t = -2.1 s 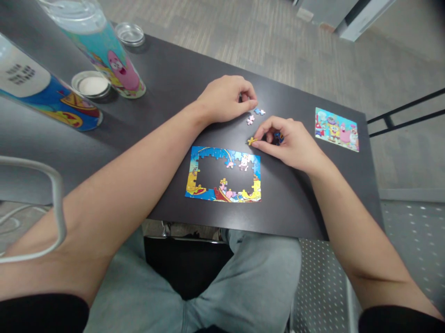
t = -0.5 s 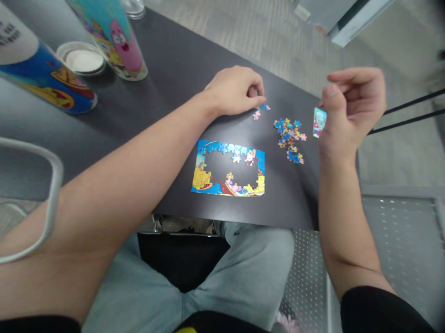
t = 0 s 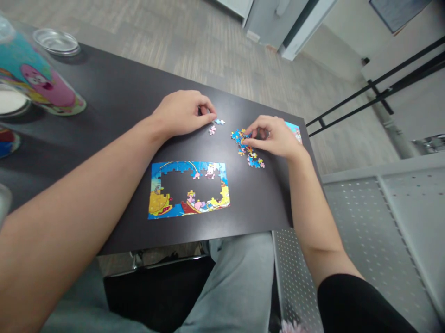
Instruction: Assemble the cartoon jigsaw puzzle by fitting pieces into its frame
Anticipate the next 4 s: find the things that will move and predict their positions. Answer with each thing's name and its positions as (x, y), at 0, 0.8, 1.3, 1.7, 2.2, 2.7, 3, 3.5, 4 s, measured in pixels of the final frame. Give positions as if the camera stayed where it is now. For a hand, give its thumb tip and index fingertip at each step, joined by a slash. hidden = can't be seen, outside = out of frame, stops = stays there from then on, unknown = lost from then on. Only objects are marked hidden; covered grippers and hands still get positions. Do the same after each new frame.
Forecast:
yellow and red puzzle piece: (243, 142) (188, 174) (171, 204) stops
right hand: (241, 142)/(247, 140) (203, 179)/(193, 179) (177, 202)/(176, 204) (178, 202)/(178, 202) (183, 178)/(189, 180) (247, 148)/(257, 144) (249, 153)/(252, 147) (253, 152)/(253, 151) (256, 151)/(251, 148)

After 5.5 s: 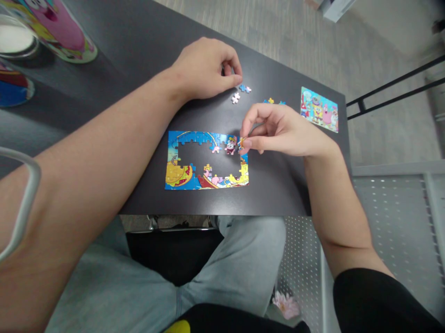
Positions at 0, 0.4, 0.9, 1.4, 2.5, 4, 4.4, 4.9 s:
orange multicolored puzzle piece: (241, 144) (240, 148) (236, 156) (234, 161) (237, 163) (238, 159) stops
right hand: (234, 157)/(243, 138) (234, 159)/(243, 145) (232, 163)/(235, 156) (232, 168)/(234, 159) (234, 166)/(237, 158) (282, 137)/(282, 133) (277, 138)/(283, 132) (276, 143)/(275, 132)

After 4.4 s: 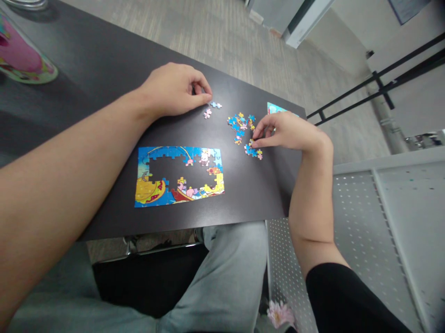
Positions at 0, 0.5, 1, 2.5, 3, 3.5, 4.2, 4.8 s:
yellow patterned puzzle piece: (251, 142) (245, 145) (241, 146) (217, 181) stops
pink puzzle piece with yellow tab: hidden hidden hidden hidden (251, 127) (246, 133) (220, 151) (205, 175)
right hand: (251, 149)/(256, 143) (250, 153)/(248, 144) (237, 157)/(243, 144) (229, 123)/(241, 121) (250, 134)/(255, 130) (245, 140)/(248, 133) (216, 163)/(217, 152) (205, 182)/(208, 176)

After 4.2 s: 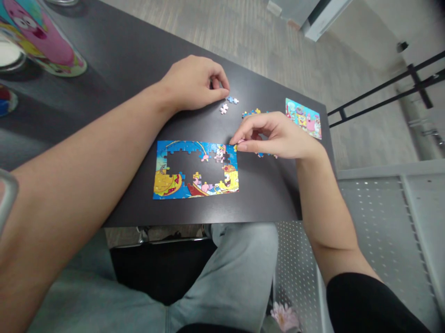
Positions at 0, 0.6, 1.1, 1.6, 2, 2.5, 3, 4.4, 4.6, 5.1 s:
pink puzzle piece with yellow tab: (237, 146) (220, 170) (221, 165) stops
pink and yellow puzzle piece: hidden hidden hidden hidden hidden hidden hidden (242, 143) (224, 161) (211, 180)
right hand: (232, 158)/(233, 147) (220, 177)/(222, 171) (219, 168)/(223, 163) (219, 170)/(225, 165) (218, 170)/(224, 163) (216, 172)/(224, 162) (215, 166)/(224, 158) (241, 155)/(238, 148) (221, 167)/(216, 158) (212, 182)/(212, 183)

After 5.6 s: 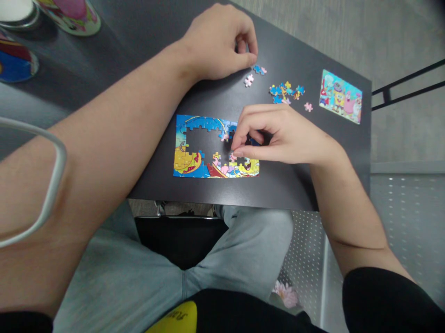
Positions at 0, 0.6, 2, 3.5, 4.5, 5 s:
pink puzzle piece: (309, 106) hidden (303, 104) (236, 142) (233, 149) (232, 148)
left hand: (249, 62)/(252, 59) (251, 61)/(252, 60) (247, 85)/(247, 77) (249, 66)/(251, 62) (246, 69)/(252, 62) (249, 67)/(253, 64)
right hand: (231, 158)/(233, 153) (244, 116)/(257, 114) (294, 111)/(303, 108) (235, 153)/(235, 144) (235, 136)/(233, 128) (228, 158)/(228, 137)

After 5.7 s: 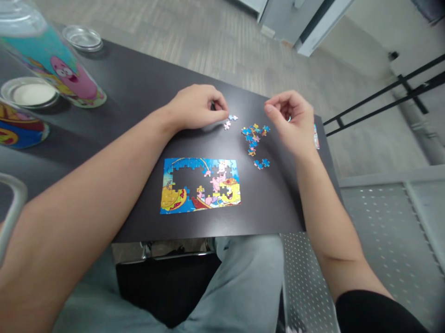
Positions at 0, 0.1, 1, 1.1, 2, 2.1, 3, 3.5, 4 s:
pink and blue puzzle piece: (255, 138) (255, 138) (253, 140) (252, 141) (208, 185) (206, 188) (207, 195) stops
right hand: (260, 105)/(262, 111) (265, 105)/(268, 109) (252, 147)/(256, 140) (250, 145)/(253, 140) (208, 191)/(204, 185) (206, 195)/(203, 188) (202, 200)/(202, 184) (240, 126)/(242, 125) (245, 125)/(242, 123)

